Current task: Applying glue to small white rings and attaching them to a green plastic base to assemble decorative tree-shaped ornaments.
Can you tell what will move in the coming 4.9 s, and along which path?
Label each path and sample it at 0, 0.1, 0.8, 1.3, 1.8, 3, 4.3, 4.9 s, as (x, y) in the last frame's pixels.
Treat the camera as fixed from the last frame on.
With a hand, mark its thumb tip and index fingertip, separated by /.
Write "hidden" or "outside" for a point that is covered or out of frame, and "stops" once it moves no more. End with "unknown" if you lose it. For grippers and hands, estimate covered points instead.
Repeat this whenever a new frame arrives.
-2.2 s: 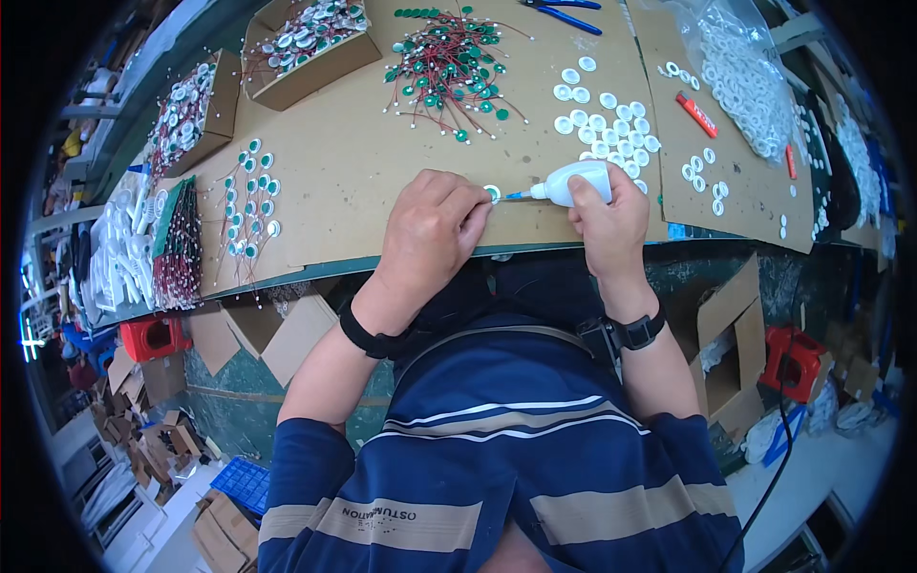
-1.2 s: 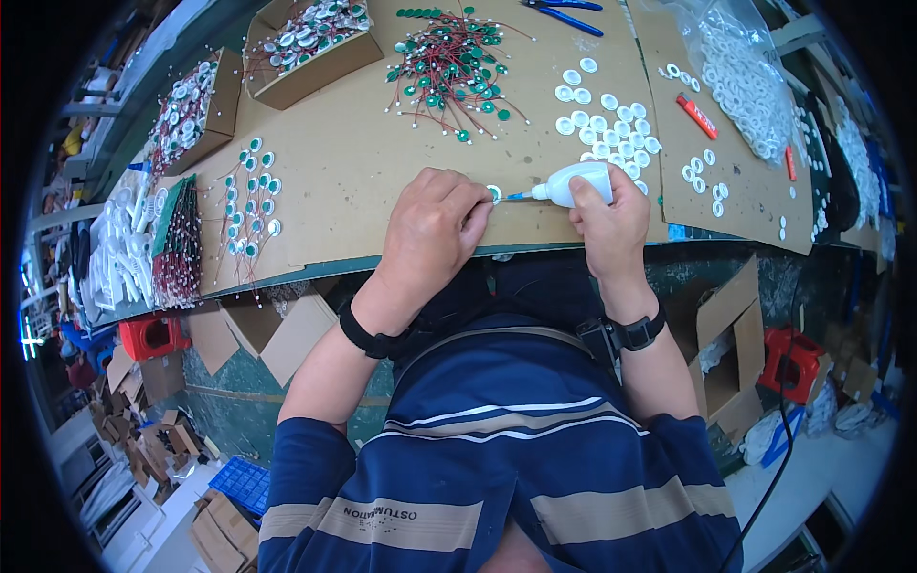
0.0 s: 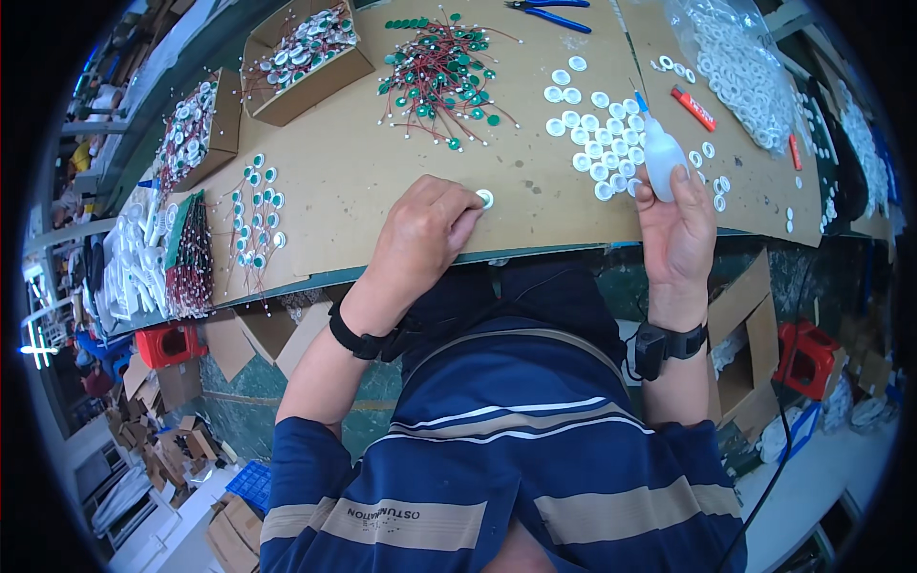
white glue bottle with blue nozzle: (663, 158) (666, 160) (700, 159) (692, 130) (685, 131) (660, 139) (666, 121) (666, 121)
white cap with wired green disc fitted: (484, 199) (483, 198) (482, 197) (483, 195) (405, 219) (242, 293) (252, 272) (252, 272)
small white round cap: hidden hidden hidden hidden hidden hidden (541, 136) (470, 209)
left hand: (475, 214)/(473, 206) (475, 214)/(473, 206) (474, 210)/(480, 200) (475, 210)/(481, 199) (391, 238)/(391, 234) (239, 304)/(236, 298) (416, 176)/(417, 157) (419, 167)/(419, 155)
right hand: (683, 166)/(664, 140) (686, 166)/(668, 141) (706, 171)/(702, 143) (694, 136)/(710, 124) (682, 143)/(714, 119) (622, 208)/(662, 161) (547, 150)/(545, 137) (482, 223)/(473, 214)

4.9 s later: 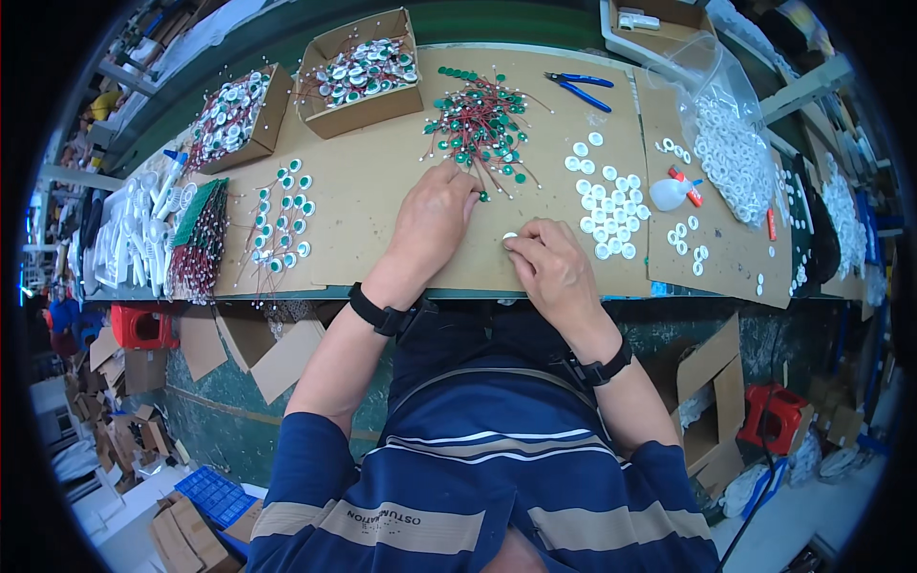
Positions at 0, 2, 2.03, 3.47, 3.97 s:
green disc with red wire: (483, 196) (549, 185) (551, 184) (546, 194) (542, 195)
left hand: (473, 198)/(475, 187) (452, 187)/(456, 159) (455, 190)/(459, 162) (474, 161)/(479, 155) (474, 163)/(474, 158)
right hand: (520, 253)/(515, 245) (557, 185)/(557, 172) (555, 186)/(555, 173) (546, 198)/(546, 186) (540, 197)/(542, 187)

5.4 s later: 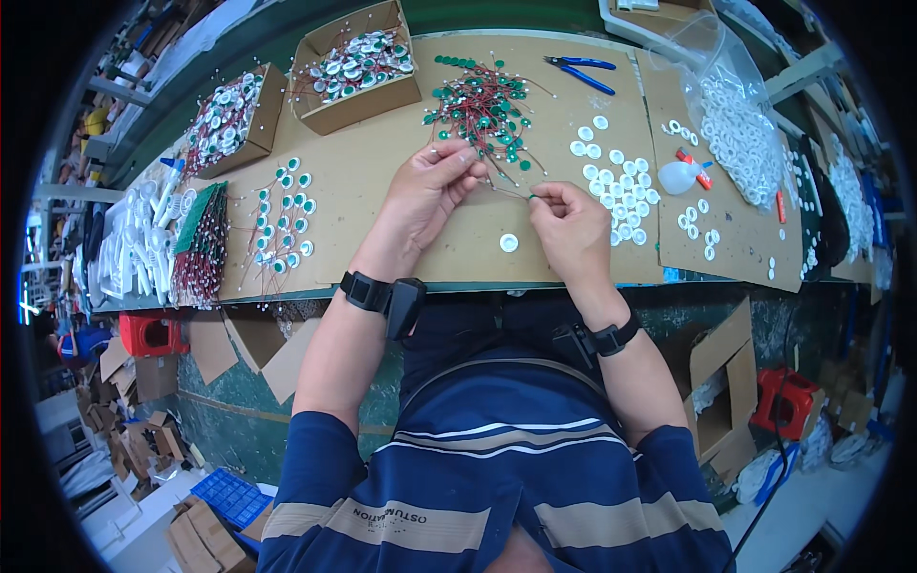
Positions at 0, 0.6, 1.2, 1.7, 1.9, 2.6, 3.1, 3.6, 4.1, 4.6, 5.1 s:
green disc with red wire: (533, 198) (552, 235) (515, 271) (469, 228) (468, 227) (509, 270) (512, 242) (501, 243) (504, 244) stops
left hand: (464, 149)/(467, 143) (444, 166)/(431, 129) (501, 282)/(502, 269) (463, 240)/(460, 234) (462, 239)/(459, 233) (496, 277)/(492, 272) (494, 253)/(488, 239) (491, 254)/(486, 240) (491, 249)/(491, 240) (491, 246)/(489, 240) (501, 253)/(507, 245)
right hand: (538, 201)/(538, 190) (557, 239)/(553, 227) (532, 270)/(530, 258) (506, 254)/(503, 235) (504, 254)/(503, 233) (520, 272)/(517, 258) (523, 247)/(517, 233) (515, 242)/(504, 231) (517, 244)/(511, 234) (518, 240)/(512, 234) (535, 238)/(530, 228)

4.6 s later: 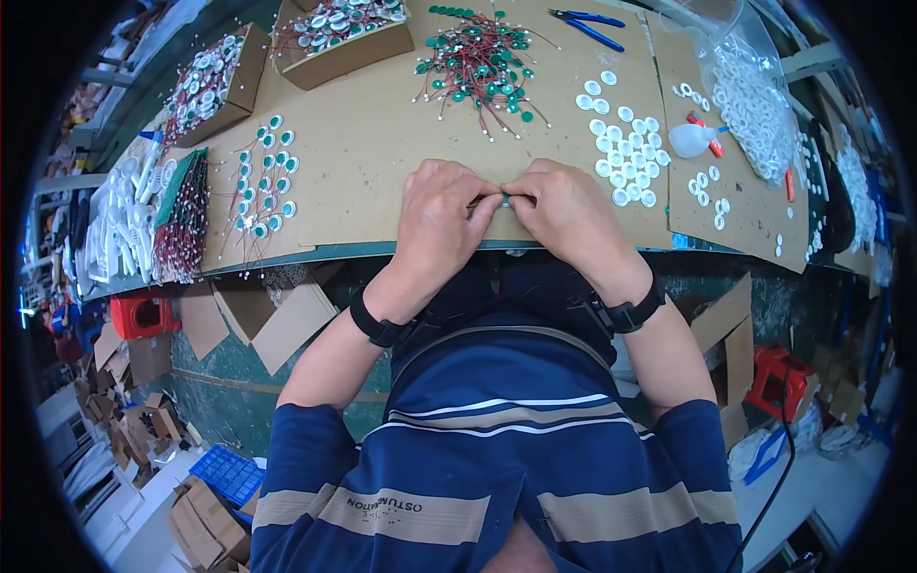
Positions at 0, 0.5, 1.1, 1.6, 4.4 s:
white glue bottle with blue nozzle: (691, 139) (691, 139) (691, 139) (656, 151) (591, 185)
small white round cap: (506, 199) (517, 197) (536, 189) (533, 183) hidden
green disc with red wire: (506, 201) (513, 198) (526, 191) (526, 185) hidden
left hand: (491, 202)/(488, 195) (501, 209)/(510, 200) (516, 201)/(524, 193) (514, 197)/(524, 187) unknown
right hand: (522, 196)/(515, 189) (540, 194)/(535, 183) (716, 156)/(737, 146) (668, 162)/(679, 129) (590, 182)/(593, 169)

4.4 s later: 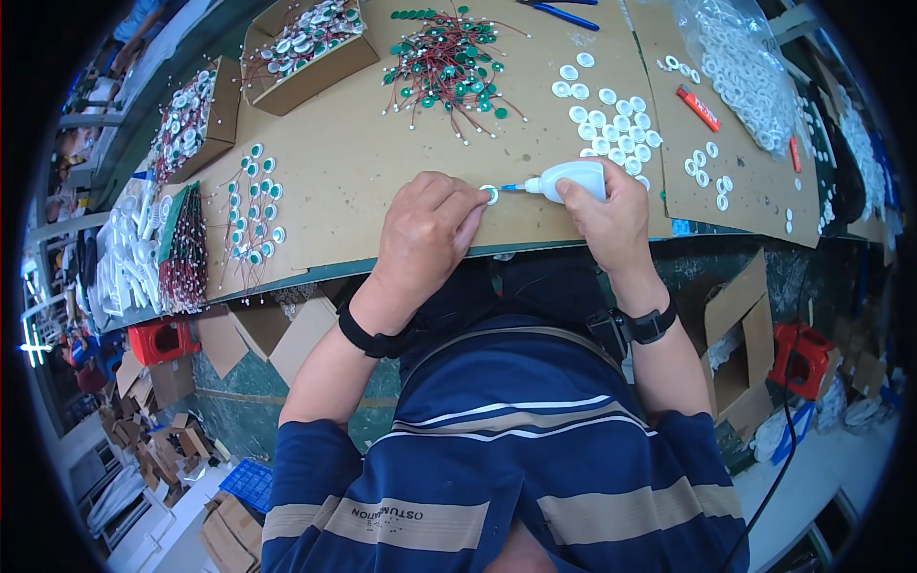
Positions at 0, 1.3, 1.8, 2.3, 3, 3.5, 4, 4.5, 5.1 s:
white glue bottle with blue nozzle: (570, 182) (572, 188) (569, 188) (611, 185) (693, 169) (721, 193) (694, 188) stops
small white round cap: hidden (487, 193) (486, 193) (489, 192) (492, 194) (432, 201) (267, 231) (258, 235) (254, 230)
green disc with red wire: hidden (486, 193) (485, 193) (487, 192) (491, 194) (430, 201) (266, 231) (256, 236) (254, 230)
right hand: (561, 182)/(565, 167) (564, 190)/(567, 179) (561, 187)/(565, 174) (605, 185)/(600, 169) (712, 182)/(695, 151) (721, 208)/(715, 171) (700, 208)/(694, 172) (688, 204)/(682, 169) (696, 203)/(688, 172)

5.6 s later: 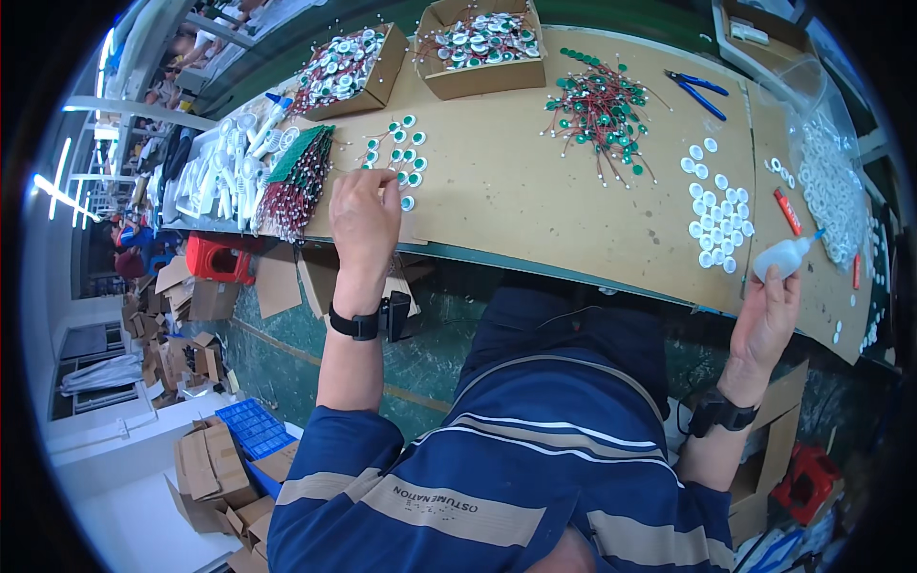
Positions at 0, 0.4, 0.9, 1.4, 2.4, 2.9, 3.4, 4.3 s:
white glue bottle with blue nozzle: (782, 258) (782, 224) (763, 195) stops
green disc with red wire: hidden hidden hidden hidden (565, 125) (567, 143) (558, 178) (545, 160)
small white round cap: hidden (704, 244) (704, 244) (704, 244) (683, 242) (699, 245) (701, 237) (708, 227)
left hand: (395, 185)/(393, 180) (524, 206)/(527, 199) (555, 205)/(557, 197) (596, 168)/(593, 152) (561, 114)/(564, 91) (565, 127)/(563, 99) (548, 141)/(553, 124) (560, 162)/(567, 143)
right hand: (777, 266)/(785, 246) (770, 220)/(787, 208) (753, 201)/(772, 191) (714, 256)/(727, 229) (682, 258)/(686, 235) (705, 250)/(710, 233) (702, 242)/(707, 224) (709, 232)/(714, 215)

